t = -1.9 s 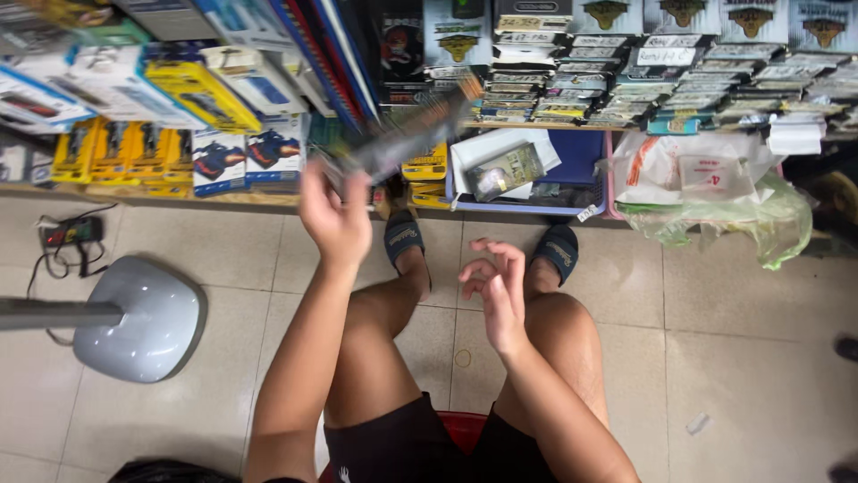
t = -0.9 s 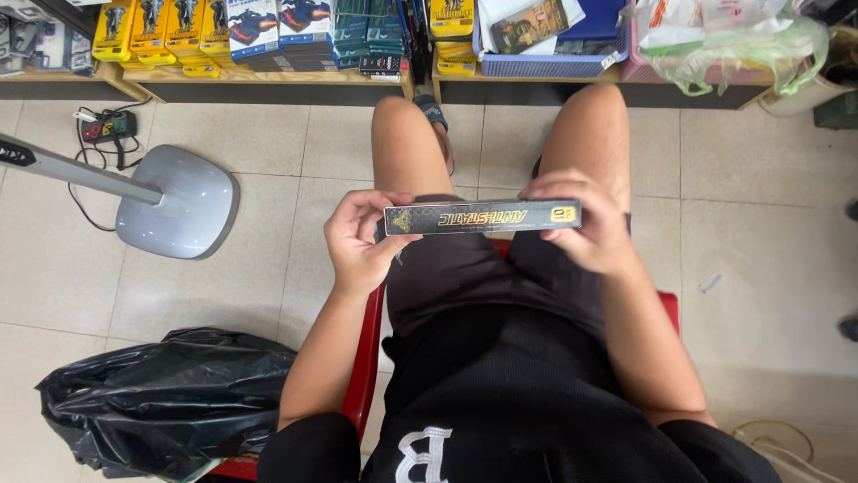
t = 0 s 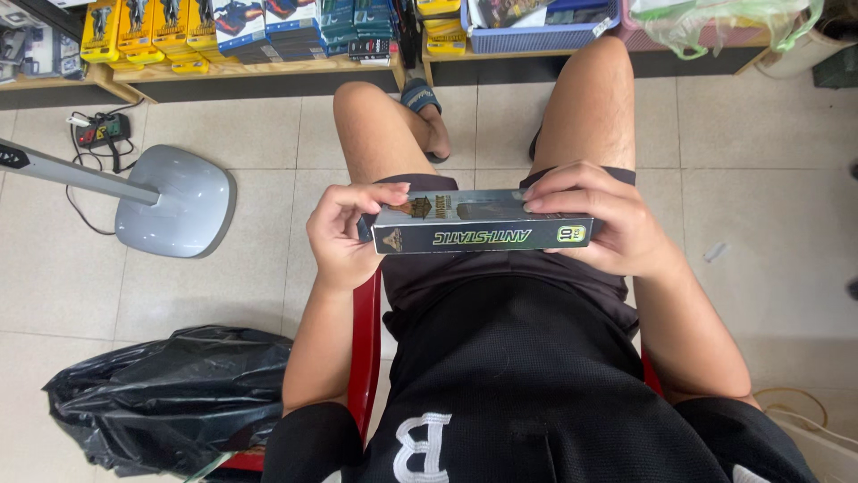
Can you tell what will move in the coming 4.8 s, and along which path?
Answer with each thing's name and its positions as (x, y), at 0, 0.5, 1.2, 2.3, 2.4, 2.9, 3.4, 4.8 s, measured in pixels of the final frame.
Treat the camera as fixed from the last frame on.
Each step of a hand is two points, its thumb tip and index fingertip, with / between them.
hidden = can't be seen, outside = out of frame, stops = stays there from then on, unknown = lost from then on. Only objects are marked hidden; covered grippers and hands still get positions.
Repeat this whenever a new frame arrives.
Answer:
Anti-Static screen protector box: (480, 227) outside outside outside hidden hidden hidden hidden
black HD Glass box: outside outside outside (416, 7) (435, 24) (492, 166) (504, 170) (563, 198)
left hand: (406, 230)/(373, 211) (439, 71)/(413, 44) outside (382, 18)/outside (385, 47)/(386, 5) (424, 136)/(426, 118) (421, 178)/(416, 138) (499, 210)/(568, 124)
right hand: (539, 250)/(537, 209) (590, 96)/(626, 50) (486, 99)/(488, 75) (491, 68)/(480, 51) (522, 39)/(491, 31) (570, 130)/(530, 138) (605, 115)/(557, 121) (649, 149)/(553, 144)

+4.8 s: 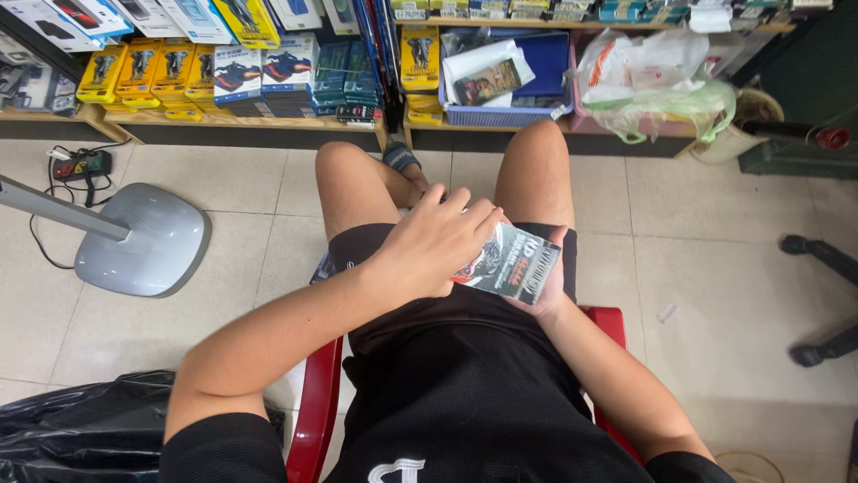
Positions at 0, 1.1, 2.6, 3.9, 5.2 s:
black HD Glass box: (499, 260) (335, 255) (405, 299) (379, 333) (379, 333)
stack of white sleeves: hidden (603, 244) (572, 326) stops
white paper sleeve: hidden hidden (600, 280) (535, 290) (482, 264)
left hand: (444, 268)/(495, 205) (316, 297)/(307, 201) (405, 334)/(396, 260) (521, 342)/(543, 315) (468, 313)/(543, 292)
right hand: (567, 225)/(494, 216) (652, 251)/(626, 242) (653, 259)/(657, 248) (597, 248)/(612, 242) (555, 235)/(555, 234)

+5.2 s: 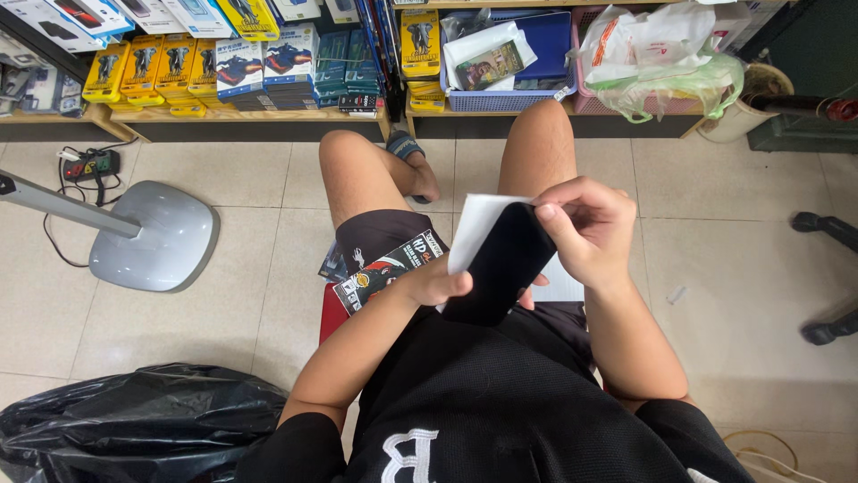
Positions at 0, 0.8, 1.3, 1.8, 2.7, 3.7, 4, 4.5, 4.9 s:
black HD Glass box: (389, 272) (389, 272) (389, 272) (389, 272) (389, 272) (389, 272) (389, 272) (411, 287) (405, 285)
white paper sleeve: (472, 231) (398, 169) (479, 214) (471, 261) (509, 252) (472, 252) (466, 249) (559, 238) (551, 264)
dark glass screen protector: (501, 264) (448, 214) (502, 259) (511, 271) (655, 222) (521, 221) hidden hidden hidden
left hand: (458, 275)/(533, 258) (397, 210)/(467, 206) (460, 248)/(525, 268) (485, 298)/(501, 255) (460, 262)/(467, 248) (466, 242)/(465, 231) (463, 236)/(462, 223) (433, 314)/(433, 264) (409, 298)/(408, 226)
right hand: (542, 202)/(543, 202) (480, 352)/(422, 280) (551, 210)/(523, 145) (531, 261)/(526, 240) (670, 229)/(683, 215) (546, 233)/(562, 201) (493, 261)/(499, 226) (568, 232)/(583, 226) (562, 253)/(576, 242)

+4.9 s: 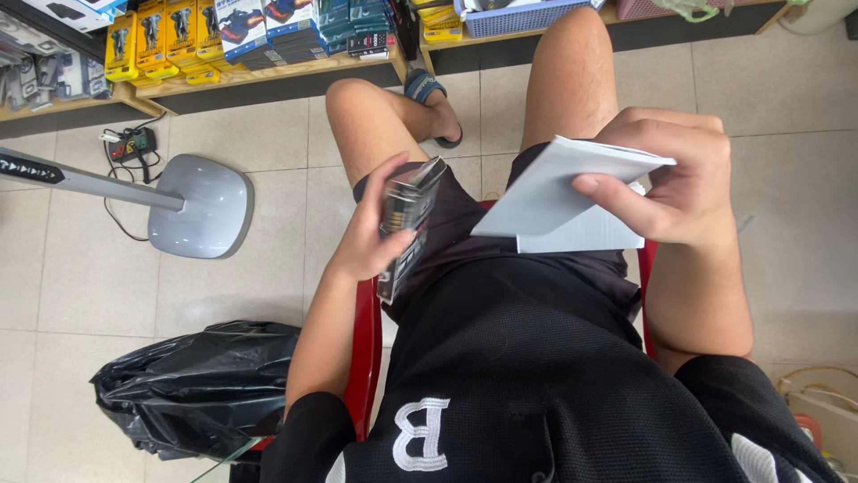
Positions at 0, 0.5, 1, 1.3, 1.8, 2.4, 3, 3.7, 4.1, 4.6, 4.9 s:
black HD Glass box: (409, 225) (462, 230) (475, 248) (473, 251) (462, 250) (453, 252) (455, 241) (461, 239) (461, 246) (454, 239) (444, 238)
white paper sleeve: (563, 188) (598, 177) (516, 217) (507, 211) (502, 200) (495, 216) (533, 208) (506, 206) (488, 210) (461, 227) (451, 234)
left hand: (415, 238)/(410, 162) (445, 249)/(420, 228) (448, 263)/(462, 244) (447, 265)/(450, 248) (444, 265)/(424, 239) (433, 259)/(410, 231) (437, 260)/(414, 231) (438, 260)/(425, 219) (439, 260)/(427, 224) (434, 254)/(419, 226) (430, 261)/(434, 238)
right hand: (577, 173)/(593, 159) (661, 174)/(699, 151) (539, 206)/(562, 182) (525, 205)/(542, 182) (533, 195)/(556, 164) (515, 223)/(524, 189) (565, 213)/(577, 183) (542, 210)/(553, 179) (515, 217)/(496, 174) (493, 270)/(484, 250) (480, 260)/(474, 223)

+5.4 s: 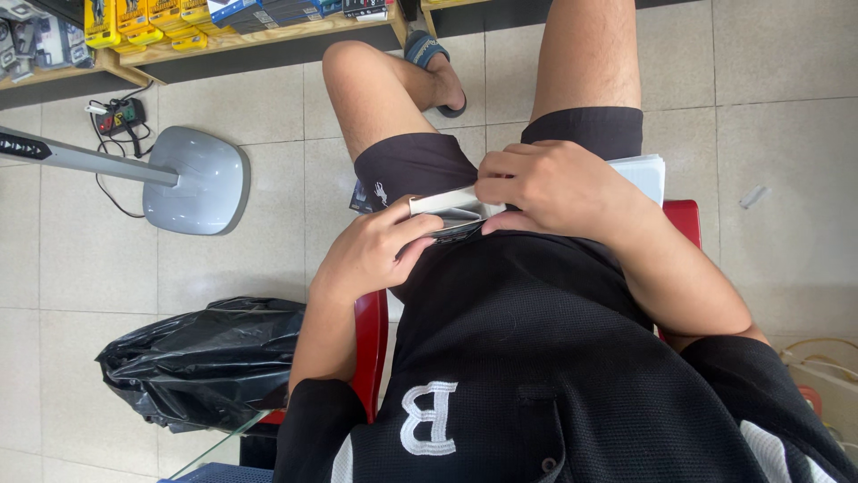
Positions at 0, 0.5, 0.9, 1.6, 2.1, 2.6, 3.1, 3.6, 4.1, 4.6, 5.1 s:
black HD Glass box: (450, 217) (451, 210) (418, 234) (397, 236) stops
stack of white sleeves: (630, 181) (630, 181) (584, 205) (588, 221) stops
white paper sleeve: (456, 215) (456, 196) hidden hidden hidden hidden hidden hidden hidden hidden hidden
white paper sleeve: hidden hidden hidden (533, 154) (416, 204) (467, 243) (488, 231) (514, 228) (505, 240) (509, 229) (492, 158)
dark glass screen protector: hidden hidden hidden hidden hidden hidden (537, 204) (579, 207) (569, 218) (571, 194) (587, 203)
left hand: (431, 241)/(442, 225) (430, 231)/(426, 205) (419, 221)/(434, 184) (476, 217)/(435, 126) (446, 239)/(414, 110) (461, 275)/(522, 211) (487, 272)/(550, 201) (500, 270)/(556, 223) (494, 278)/(558, 235) (498, 272)/(558, 227) (487, 190)/(538, 163)
right hand: (486, 232)/(492, 196) (494, 223)/(491, 198) (571, 220)/(575, 174) (555, 129)/(570, 54) (494, 143)/(492, 108) (489, 241)/(498, 214) (555, 188)/(565, 177) (600, 242)/(611, 205) (584, 220)/(586, 205) (596, 188)/(607, 179) (683, 106)/(688, 110)

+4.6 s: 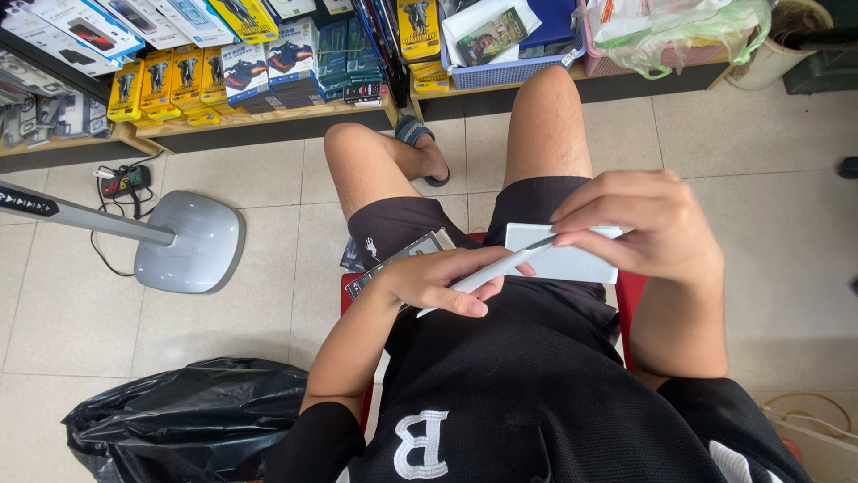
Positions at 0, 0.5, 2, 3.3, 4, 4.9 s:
black HD Glass box: (402, 259) (402, 259) (402, 259) (402, 259) (402, 259) (421, 255)
white paper sleeve: (488, 274) (471, 214) (467, 196) (478, 248) (471, 232) (504, 213)
dark glass screen protector: (540, 243) (555, 252) (500, 256) (611, 224) hidden hidden
left hand: (480, 314)/(532, 274) (468, 240)/(512, 219) (456, 238)/(526, 255) (459, 250)/(465, 239) (462, 226)/(459, 214) (446, 287)/(426, 228)
right hand: (560, 237)/(568, 228) (623, 171)/(628, 175) (541, 186)/(495, 137) (693, 217)/(726, 182) (514, 230)/(511, 198) (531, 219)/(545, 210)

